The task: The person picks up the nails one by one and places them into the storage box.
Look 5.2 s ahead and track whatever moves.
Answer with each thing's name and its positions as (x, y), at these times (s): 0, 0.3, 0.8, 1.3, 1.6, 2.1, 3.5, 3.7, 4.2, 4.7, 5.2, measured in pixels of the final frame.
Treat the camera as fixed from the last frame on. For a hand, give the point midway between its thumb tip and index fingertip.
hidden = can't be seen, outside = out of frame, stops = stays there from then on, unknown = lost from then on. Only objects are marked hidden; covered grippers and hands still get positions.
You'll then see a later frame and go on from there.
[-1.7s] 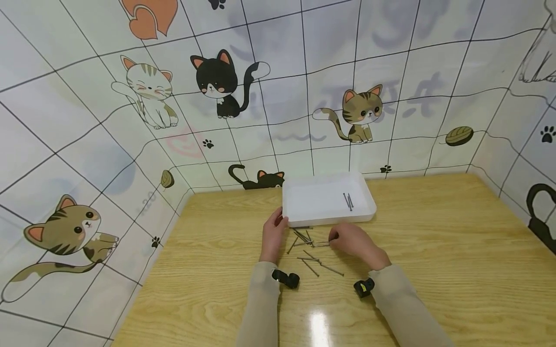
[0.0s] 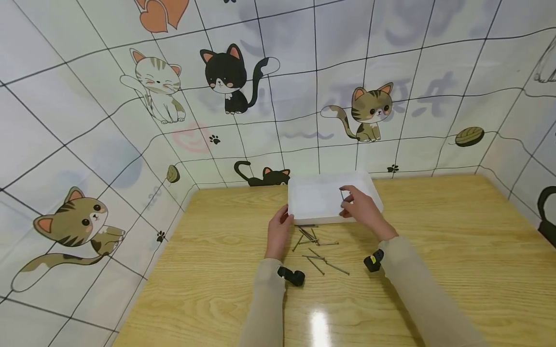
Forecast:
gray metal nail: (342, 196) (343, 194) (346, 194) (346, 196) (346, 198) (345, 200) (344, 202) (347, 207) stops
right hand: (344, 196) (345, 194) (349, 191) (349, 196) (348, 198) (348, 200) (348, 199) (348, 198) (349, 192) (346, 199) (340, 210)

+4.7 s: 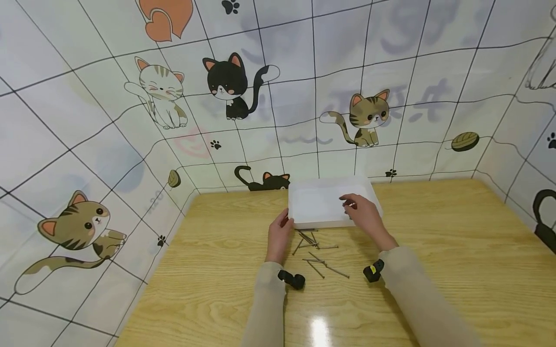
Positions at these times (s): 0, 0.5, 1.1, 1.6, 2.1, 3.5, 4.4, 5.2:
right hand: (345, 203) (339, 213) (338, 223) (336, 233) (333, 244) (335, 254) (335, 253) (336, 257)

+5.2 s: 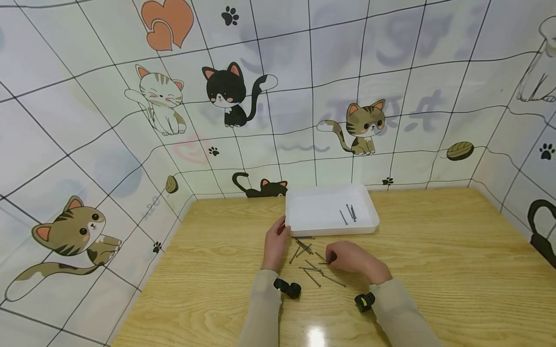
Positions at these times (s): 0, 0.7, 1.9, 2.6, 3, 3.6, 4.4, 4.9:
gray metal nail: (323, 263) (322, 268) (328, 256) (336, 247) (338, 226) (338, 201) stops
right hand: (333, 265) (334, 268) (343, 264) (339, 246) (340, 226) (340, 201) (340, 200) (341, 205)

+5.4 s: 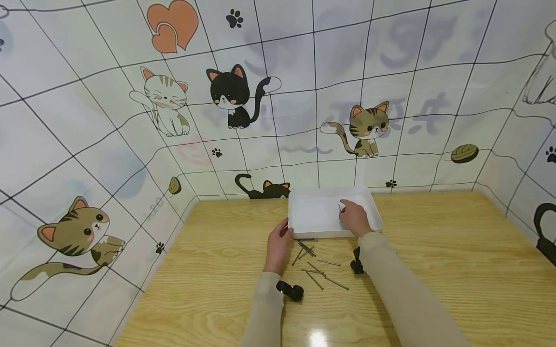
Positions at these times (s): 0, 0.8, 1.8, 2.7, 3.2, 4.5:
right hand: (345, 209) (343, 212) (332, 208) (334, 234) (335, 238) (326, 268)

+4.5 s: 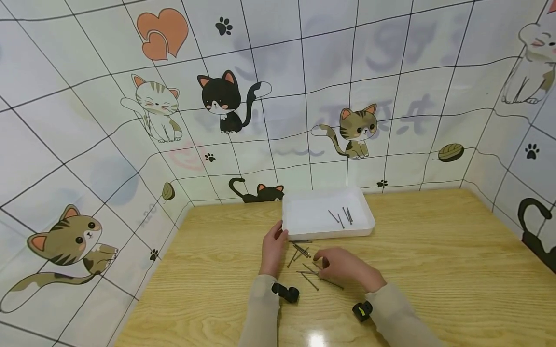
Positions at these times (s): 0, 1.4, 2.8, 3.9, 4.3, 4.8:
gray metal nail: (317, 267) (322, 269) (324, 255) (327, 229) (328, 214) (327, 204)
right hand: (320, 268) (327, 273) (326, 255) (329, 230) (330, 215) (330, 204)

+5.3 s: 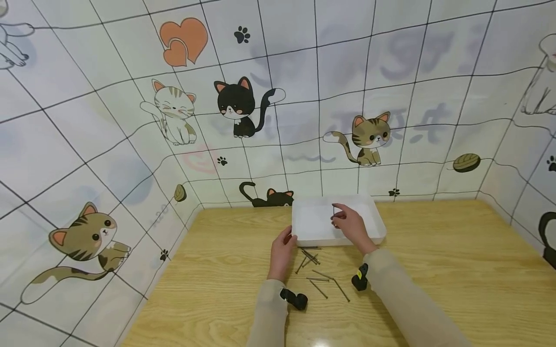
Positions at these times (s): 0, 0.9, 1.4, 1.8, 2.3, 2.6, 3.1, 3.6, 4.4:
gray metal nail: (334, 212) (334, 218) (334, 221) (336, 222) (336, 223) (335, 224) (334, 225) (323, 231) (323, 231)
right hand: (336, 211) (337, 218) (339, 223) (340, 224) (341, 224) (341, 224) (339, 223) (335, 218) (341, 226)

